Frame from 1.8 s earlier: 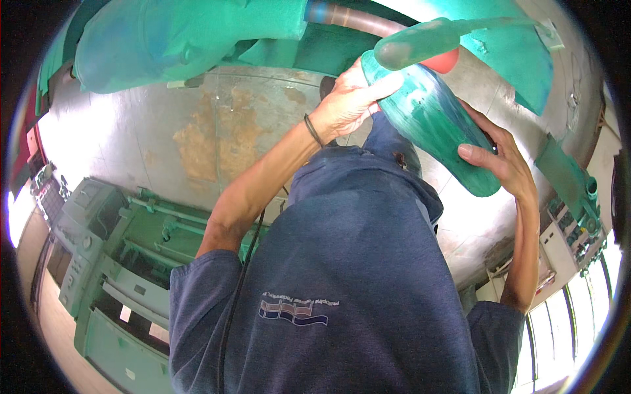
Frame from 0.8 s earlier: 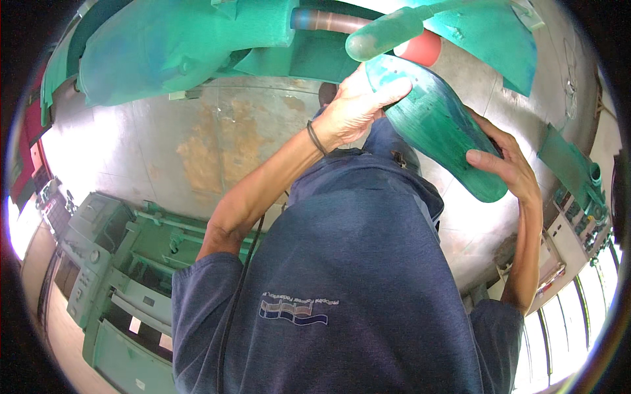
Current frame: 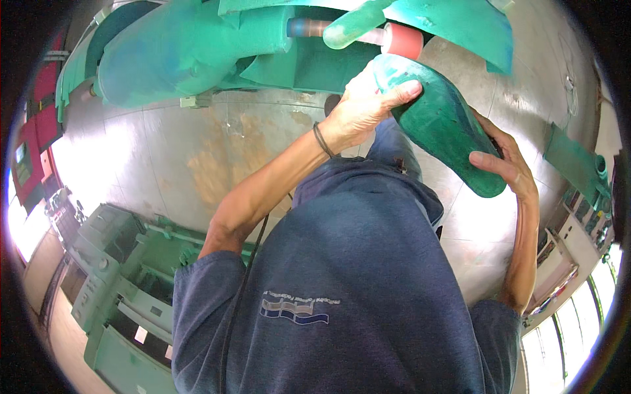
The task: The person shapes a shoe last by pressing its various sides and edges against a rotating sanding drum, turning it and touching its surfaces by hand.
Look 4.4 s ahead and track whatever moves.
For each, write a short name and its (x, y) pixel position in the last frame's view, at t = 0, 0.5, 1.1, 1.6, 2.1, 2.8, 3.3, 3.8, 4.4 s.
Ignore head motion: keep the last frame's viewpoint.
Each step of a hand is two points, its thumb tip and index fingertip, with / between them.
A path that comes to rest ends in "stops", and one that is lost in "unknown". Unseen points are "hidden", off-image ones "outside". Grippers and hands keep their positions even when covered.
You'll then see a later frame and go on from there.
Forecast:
green shoe last: (440, 120) (395, 144) (386, 179) (381, 171) (347, 130) (344, 101) (348, 105) (344, 109) (341, 116)
left hand: (419, 89)/(411, 70) (345, 101)/(383, 126) (357, 177)/(375, 170) (364, 182)/(376, 168) (336, 163)/(341, 111) (346, 99)/(345, 117) (349, 113)/(349, 115) (345, 130)/(347, 97) (340, 147)/(340, 93)
right hand: (474, 165)/(465, 114) (376, 193)/(388, 146) (370, 215)/(379, 173) (375, 190)/(379, 160) (397, 119)/(390, 99) (402, 86)/(380, 73) (402, 84)/(384, 74) (397, 84)/(378, 73) (393, 87)/(375, 75)

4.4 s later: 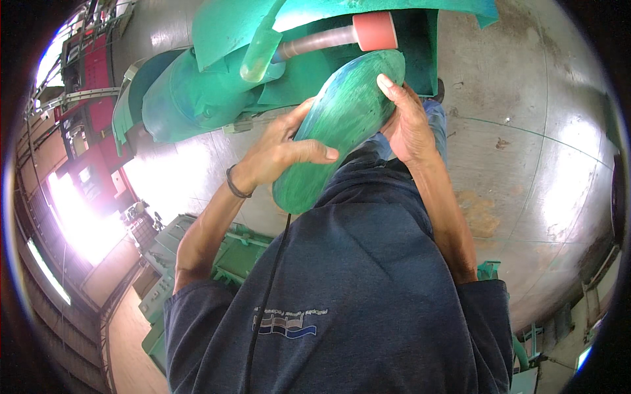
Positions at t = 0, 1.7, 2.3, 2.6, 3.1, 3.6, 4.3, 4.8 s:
green shoe last: (339, 124) (343, 109) (340, 128) (340, 122) (341, 120) (335, 120) stops
left hand: (334, 157)/(337, 100) (364, 102)/(354, 76) (337, 154)/(329, 98) (346, 135)/(341, 87) (351, 129)/(353, 88) (332, 144)/(334, 90) (328, 163)/(326, 99) (321, 160)/(318, 97)
right hand: (388, 80)/(373, 71) (404, 63)/(378, 54) (395, 78)/(366, 71) (394, 73)/(367, 66) (399, 71)/(375, 64) (391, 74)/(363, 68) (382, 79)/(360, 72) (388, 76)/(354, 72)

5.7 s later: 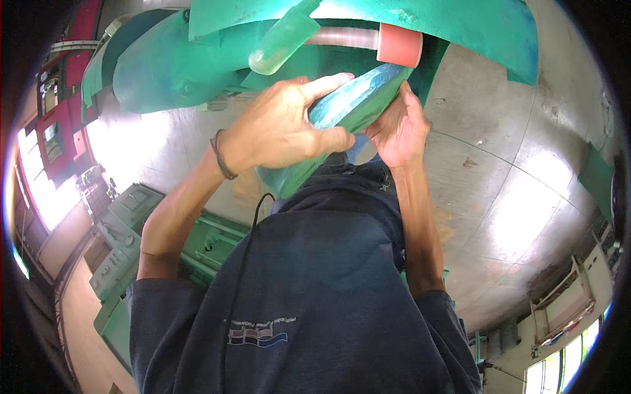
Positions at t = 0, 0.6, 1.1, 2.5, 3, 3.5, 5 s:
green shoe last: (340, 118) (338, 119) (332, 125) (354, 151) (375, 192) (382, 194) (326, 118)
left hand: (337, 141)/(344, 87) (343, 137)/(344, 87) (336, 148)/(341, 88) (336, 195)/(358, 168) (355, 222)/(370, 208) (358, 223)/(375, 211) (316, 135)/(327, 101)
right hand: (412, 86)/(378, 68) (410, 84)/(377, 67) (408, 89)/(372, 73) (437, 152)/(410, 132) (429, 218)/(422, 205) (429, 218)/(424, 204) (407, 86)/(378, 75)

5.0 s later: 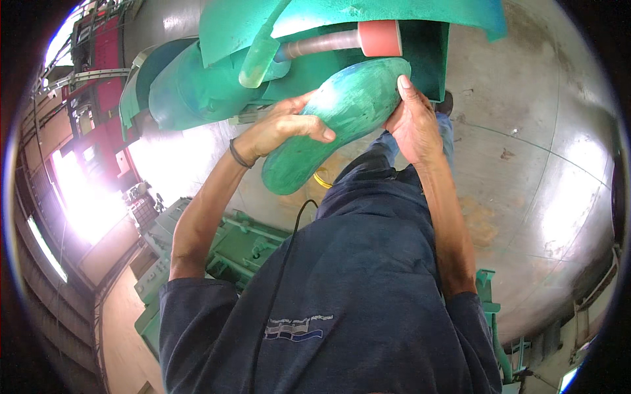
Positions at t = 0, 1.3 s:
green shoe last: (337, 118) (337, 133)
left hand: (327, 134)/(339, 103) (320, 167)/(338, 134)
right hand: (408, 77)/(380, 71) (409, 96)/(376, 91)

